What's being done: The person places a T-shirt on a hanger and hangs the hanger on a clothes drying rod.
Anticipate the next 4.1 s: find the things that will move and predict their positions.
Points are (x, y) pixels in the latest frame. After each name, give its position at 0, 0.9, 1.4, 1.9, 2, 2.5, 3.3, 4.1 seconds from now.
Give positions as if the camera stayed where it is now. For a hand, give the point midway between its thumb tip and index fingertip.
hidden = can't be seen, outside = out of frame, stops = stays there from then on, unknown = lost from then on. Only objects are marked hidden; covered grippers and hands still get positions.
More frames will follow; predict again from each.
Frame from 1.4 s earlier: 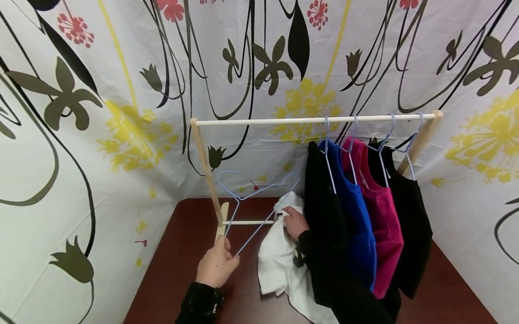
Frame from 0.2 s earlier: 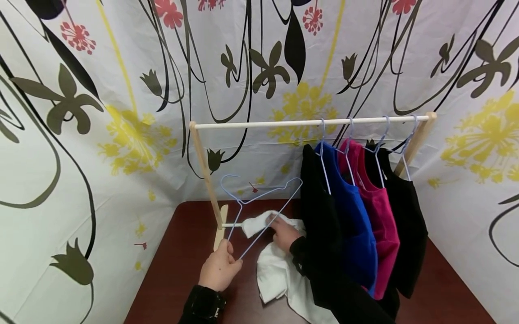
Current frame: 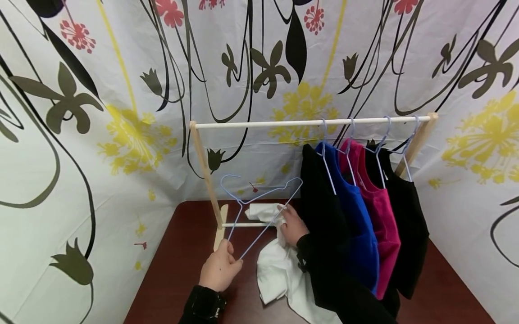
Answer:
light blue hanger: (249, 211) (250, 213) (249, 216) (248, 217) (249, 218) (252, 216) (256, 221) (255, 223)
left hand: (239, 258) (240, 262) (234, 264) (229, 266) (228, 266) (227, 263) (230, 267) (230, 271)
right hand: (285, 217) (291, 224) (301, 203) (309, 192) (309, 191) (306, 193) (309, 196) (311, 196)

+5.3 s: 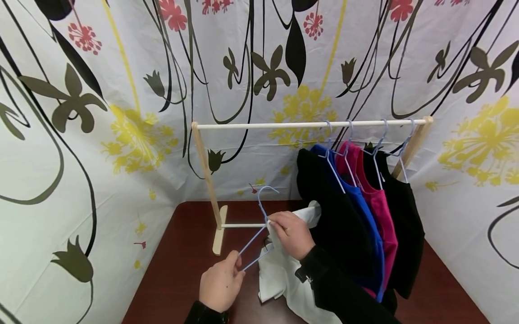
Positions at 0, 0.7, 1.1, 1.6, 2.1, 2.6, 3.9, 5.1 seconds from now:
light blue hanger: (266, 227) (277, 230) (284, 228) (287, 225) (289, 225) (293, 223) (291, 226) (286, 231)
left hand: (245, 272) (259, 264) (249, 251) (276, 243) (279, 262) (251, 259) (248, 262) (266, 259)
right hand: (271, 221) (279, 217) (289, 210) (292, 207) (295, 208) (299, 205) (293, 215) (284, 224)

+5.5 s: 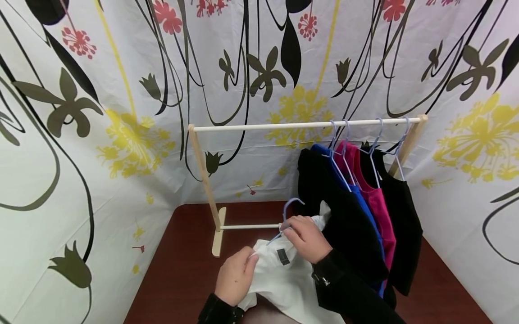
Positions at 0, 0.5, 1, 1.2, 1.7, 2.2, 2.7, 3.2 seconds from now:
light blue hanger: (282, 231) (275, 229) (278, 226) (281, 224) (287, 213) (285, 203) (289, 187) hidden
white T-shirt: (284, 277) (281, 277) (284, 273) (287, 271) (283, 257) (285, 252) (290, 249) hidden
left hand: (259, 259) (250, 261) (264, 269) (274, 276) (279, 282) (283, 269) (284, 249) unknown
right hand: (286, 230) (299, 224) (290, 217) (287, 214) (290, 196) (287, 182) (291, 167) unknown

